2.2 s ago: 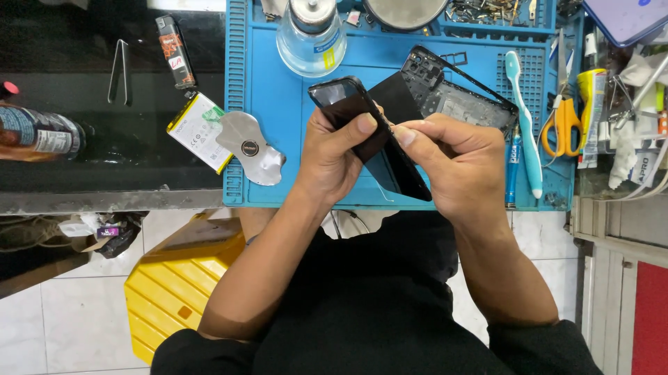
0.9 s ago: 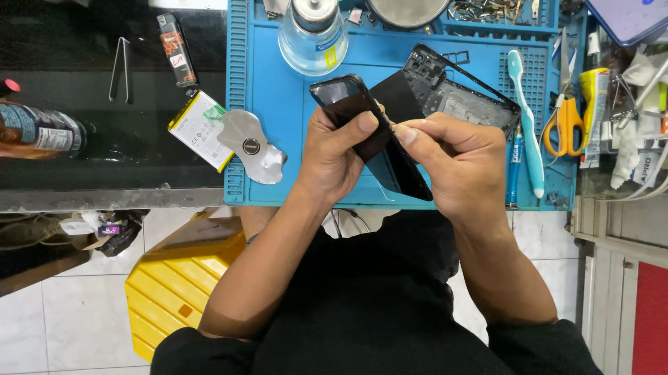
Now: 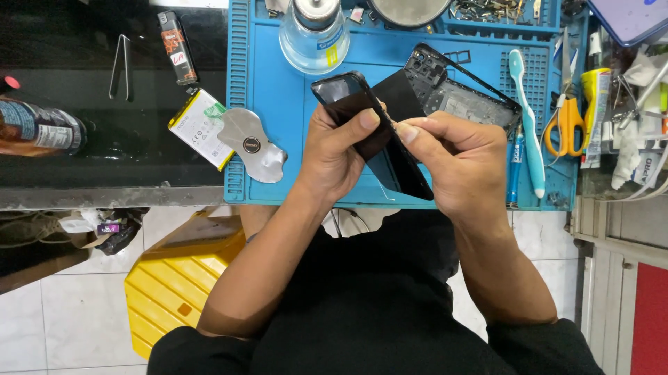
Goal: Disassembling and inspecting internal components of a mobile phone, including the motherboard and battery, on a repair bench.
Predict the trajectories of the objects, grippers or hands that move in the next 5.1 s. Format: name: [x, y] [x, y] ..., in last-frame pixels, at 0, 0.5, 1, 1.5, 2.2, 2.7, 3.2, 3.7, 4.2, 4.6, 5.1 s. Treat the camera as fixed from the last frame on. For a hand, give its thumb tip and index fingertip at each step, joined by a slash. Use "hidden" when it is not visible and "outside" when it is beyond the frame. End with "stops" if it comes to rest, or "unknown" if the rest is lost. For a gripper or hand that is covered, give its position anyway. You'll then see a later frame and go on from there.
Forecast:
opened Oppo smartphone: [373, 134] [373, 134] [372, 134] [367, 114] [376, 98] [349, 114] [288, 107] [292, 114] [330, 134] [291, 129] [284, 134]
left hand: [375, 114]/[377, 105] [376, 113]/[374, 103] [375, 113]/[372, 101] [362, 79]/[352, 73] [288, 71]/[344, 43] [308, 87]/[284, 61] [220, 95]/[199, 56] [232, 98]/[210, 60] [273, 119]/[258, 74] [224, 120]/[204, 72] [221, 127]/[199, 81]
right hand: [400, 129]/[392, 121] [400, 129]/[393, 122] [401, 128]/[394, 125] [421, 126]/[402, 113] [414, 126]/[420, 96] [374, 151]/[373, 144] [391, 186]/[385, 174] [390, 174]/[390, 171] [508, 93]/[517, 80] [397, 186]/[394, 172] [388, 182]/[391, 173]

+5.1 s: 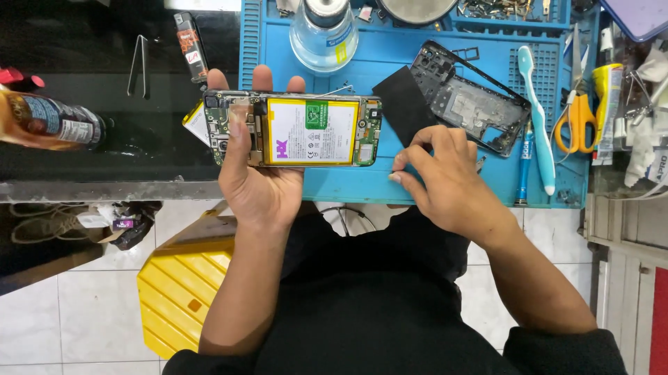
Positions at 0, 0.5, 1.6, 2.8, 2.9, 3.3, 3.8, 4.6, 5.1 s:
opened Oppo smartphone: [293, 129] [325, 138] [362, 143] [398, 118] [399, 117] [402, 120] [407, 119] [354, 134] [358, 133]
left hand: [233, 121]/[213, 78] [298, 129]/[263, 86] [352, 135]/[317, 78] [352, 130]/[321, 82] [354, 130]/[321, 82] [361, 130]/[324, 86] [362, 125]/[337, 93] [338, 112]/[352, 87] [367, 126]/[368, 93]
right hand: [395, 178]/[398, 169] [471, 114]/[488, 123] [384, 198]/[422, 110] [443, 153]/[431, 133] [442, 151]/[422, 136] [449, 153]/[425, 134] [448, 159]/[425, 145] [380, 205]/[374, 168] [551, 134]/[566, 116]

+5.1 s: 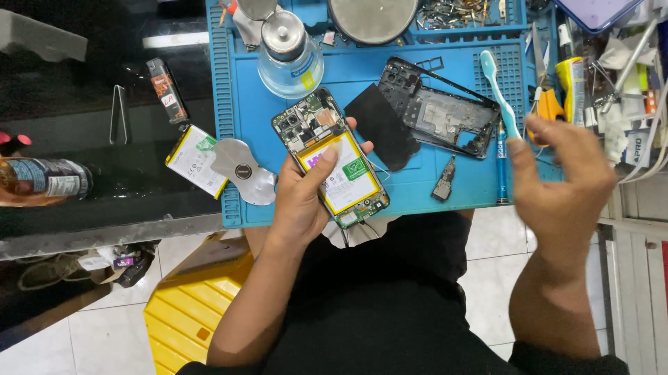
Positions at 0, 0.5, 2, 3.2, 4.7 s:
opened Oppo smartphone: [330, 158] [331, 159] [332, 158] [361, 186] [397, 194]
yellow glue tube with white cap: [571, 92] [573, 84] [576, 94] [528, 133] [494, 157]
left hand: [336, 151]/[335, 118] [336, 153]/[340, 118] [337, 156]/[340, 119] [354, 180]/[376, 139] [408, 167]/[433, 170]
right hand: [515, 138]/[527, 120] [545, 44]/[574, 36] [556, 64]/[558, 57] [482, 131]/[483, 111] [451, 160]/[443, 153]

